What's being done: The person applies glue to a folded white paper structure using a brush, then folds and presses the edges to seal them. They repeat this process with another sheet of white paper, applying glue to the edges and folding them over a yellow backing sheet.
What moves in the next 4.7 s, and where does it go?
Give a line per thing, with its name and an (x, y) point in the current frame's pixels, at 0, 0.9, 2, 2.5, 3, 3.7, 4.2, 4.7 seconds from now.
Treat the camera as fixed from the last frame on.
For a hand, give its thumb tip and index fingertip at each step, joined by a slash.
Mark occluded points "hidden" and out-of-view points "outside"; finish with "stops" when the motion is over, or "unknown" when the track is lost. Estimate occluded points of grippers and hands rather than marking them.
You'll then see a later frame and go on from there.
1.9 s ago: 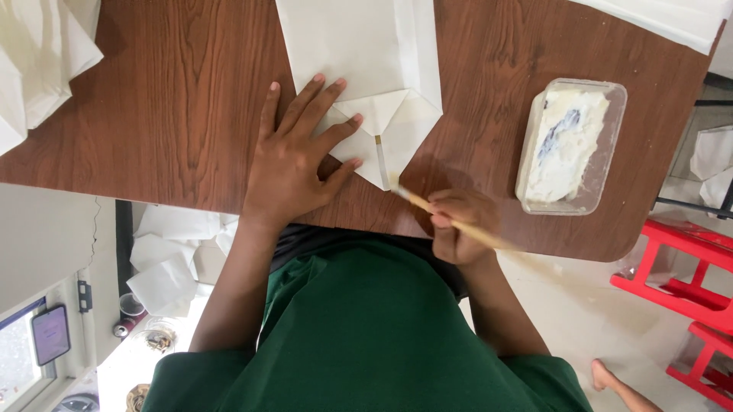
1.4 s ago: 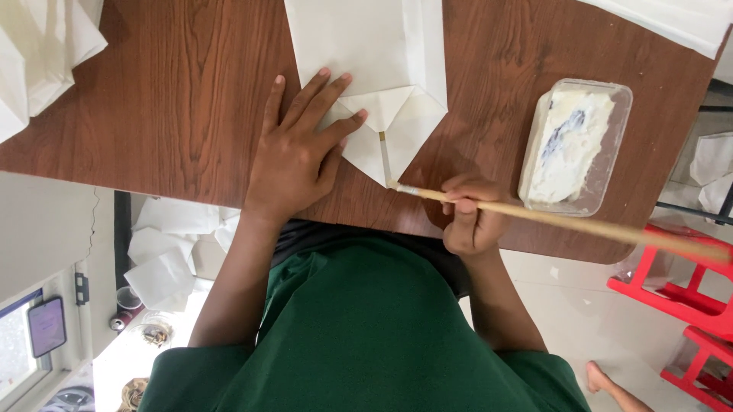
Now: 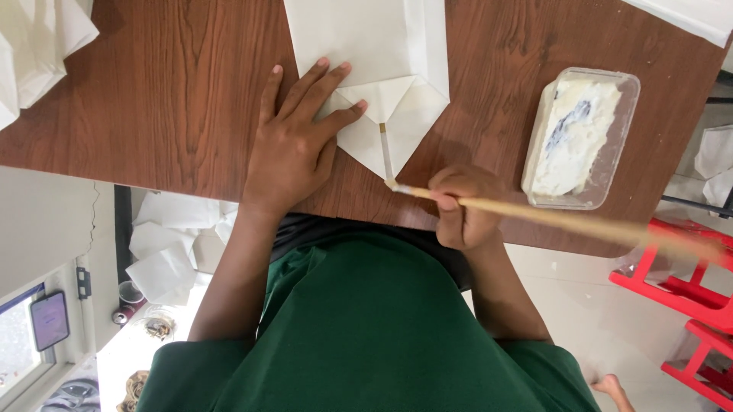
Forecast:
wooden glue brush: (515, 211) (522, 212) (557, 231) (549, 174) (554, 157) (571, 152) (583, 141) (583, 141)
folded white paper bag: (369, 55) (369, 51) (393, 38) (393, 38) (393, 38) (393, 38) (369, 68) (366, 77)
left hand: (333, 121)/(363, 108) (331, 121)/(362, 106) (489, 207)/(505, 189) (558, 112)/(567, 126) (590, 96)/(594, 108) (456, 93)/(473, 100) (386, 180)/(395, 132) (391, 220)/(392, 142)
right hand: (442, 196)/(437, 192) (465, 200)/(451, 189) (520, 207)/(505, 198) (637, 237)/(619, 242) (621, 225)/(616, 226) (636, 232)/(619, 226) (446, 233)/(447, 231) (395, 205)/(401, 211)

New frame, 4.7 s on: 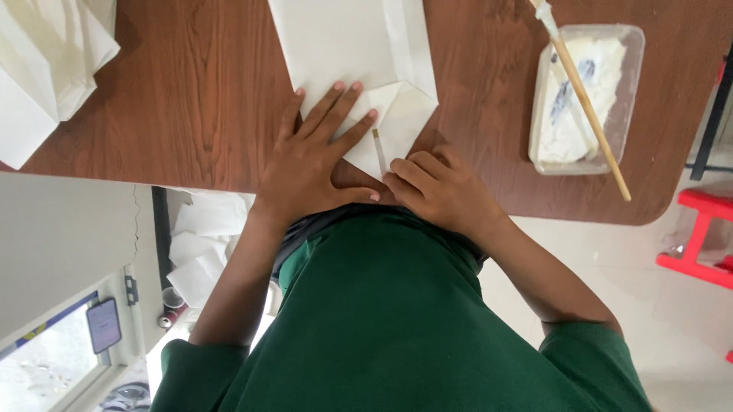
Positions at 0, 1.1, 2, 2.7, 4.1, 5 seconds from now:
folded white paper bag: (353, 55) (351, 48) (355, 53) (355, 52) (353, 52) (392, 95)
left hand: (390, 192)/(381, 113) (361, 139)/(374, 104) (366, 138)/(363, 116) (359, 117)/(352, 125) (347, 141)/(363, 109) (397, 192)/(393, 186)
right hand: (391, 176)/(398, 182) (403, 128)/(410, 134) (381, 128)/(389, 132) (379, 122)/(387, 127) (380, 114)/(389, 104) (412, 181)/(393, 182)

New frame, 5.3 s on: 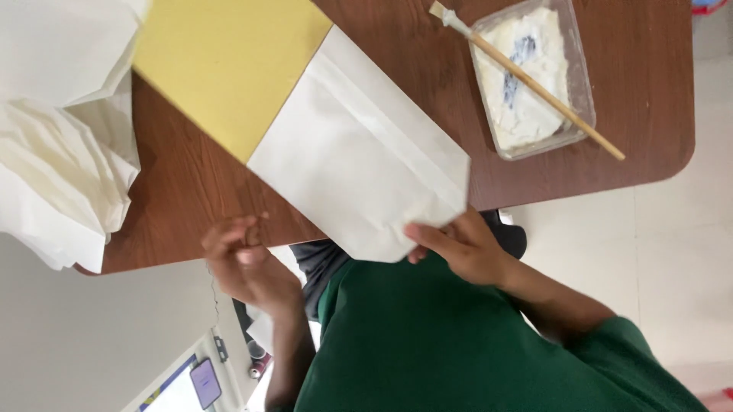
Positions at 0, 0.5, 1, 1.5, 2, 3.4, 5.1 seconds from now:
folded white paper bag: (357, 151) (340, 221) (466, 59) (303, 105) outside outside outside
yellow cardboard template: (258, 78) (157, 200) (268, 131) (360, 111) stops
left hand: (240, 254)/(244, 228) (113, 241)/(117, 205) (230, 140)/(207, 144) (363, 290)/(331, 214) (149, 213)/(183, 220) (248, 1)/outside outside
right hand: (411, 228)/(397, 228) (426, 250)/(402, 228) (509, 166)/(505, 185) (404, 190)/(398, 205) (354, 156)/(355, 154) (420, 171)/(415, 141) (408, 161)/(426, 105)

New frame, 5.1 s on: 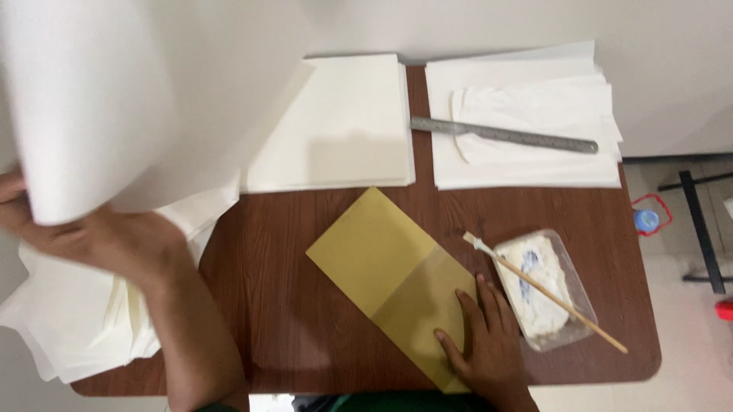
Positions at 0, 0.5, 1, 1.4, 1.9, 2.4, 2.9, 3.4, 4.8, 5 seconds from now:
yellow cardboard template: (407, 284) (402, 287) (412, 289) (617, 284) (366, 332) (385, 227) (383, 224) (388, 245) (395, 236) (394, 237)
white paper sheet: (143, 97) (205, 278) (321, 326) (328, 330) (276, 308) (361, 315) (372, 305) stops
left hand: (81, 169)/(54, 190) (196, 402)/(178, 411) (358, 408)/(366, 381) outside/(401, 375) (343, 334)/(342, 316) (322, 339)/(326, 302) (327, 330)/(334, 305) (335, 321)/(326, 293) (342, 314)/(325, 284) (341, 315)/(324, 285)
right hand: (440, 335)/(461, 292) (430, 333)/(471, 282) (448, 335)/(467, 317) (662, 373)/(709, 366) (443, 377)/(438, 335) (435, 292)/(462, 253) (420, 339)/(419, 302) (409, 353)/(405, 327) (433, 356)/(411, 332) (433, 356)/(410, 332)

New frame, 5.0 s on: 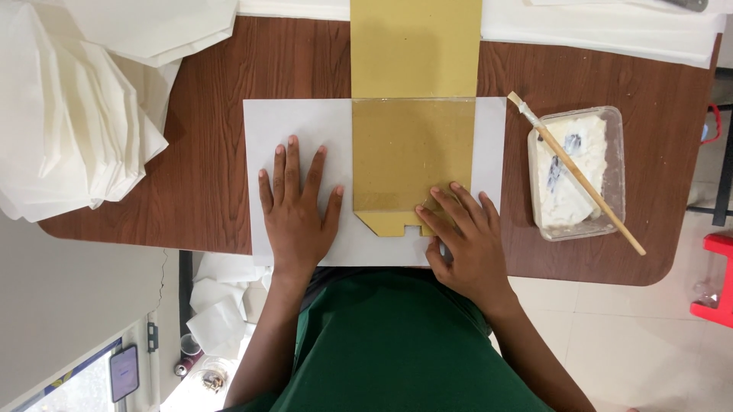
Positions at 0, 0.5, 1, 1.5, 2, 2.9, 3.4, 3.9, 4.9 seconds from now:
white paper sheet: (374, 183) (374, 183) (374, 183) (374, 183) (369, 181) (404, 183) (400, 184) (410, 185) (405, 181)
left hand: (339, 185)/(323, 149) (338, 185)/(322, 149) (338, 186)/(323, 150) (322, 192)/(309, 166) (273, 256)/(278, 288) (416, 235)/(425, 216) (415, 230)/(428, 170) (378, 148)/(418, 153) (407, 170)/(425, 147)
right hand: (434, 239)/(414, 211) (431, 237)/(408, 211) (429, 238)/(407, 211) (429, 239)/(408, 214) (434, 242)/(418, 215) (431, 253)/(425, 213) (453, 242)/(435, 204) (413, 241)/(397, 219) (471, 224)/(502, 195)

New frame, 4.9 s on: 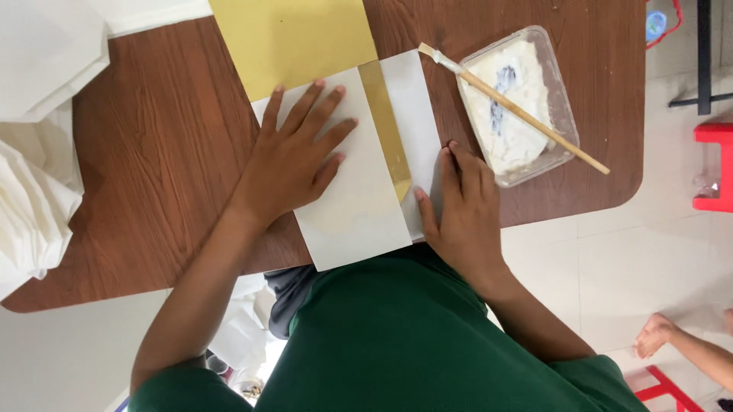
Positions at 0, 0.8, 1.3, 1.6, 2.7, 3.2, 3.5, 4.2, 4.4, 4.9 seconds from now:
white paper sheet: (355, 160) (355, 168) (350, 170) (339, 172) (339, 174) (337, 174) (339, 170) (338, 169) (344, 170) (353, 165)
left hand: (341, 152)/(352, 123) (344, 156)/(344, 101) (346, 156)/(343, 99) (346, 157)/(343, 94) (342, 133)/(350, 98) (342, 136)/(344, 100) (343, 135)/(345, 99) (345, 134)/(334, 99) stops
right hand: (420, 190)/(445, 151) (423, 167)/(435, 173) (408, 187)/(424, 194) (380, 200)/(393, 206) (389, 262)/(376, 214) (382, 197)/(373, 160) (360, 208)/(363, 142) (356, 236)/(353, 211) (403, 219)/(412, 195) (506, 142)/(505, 132)

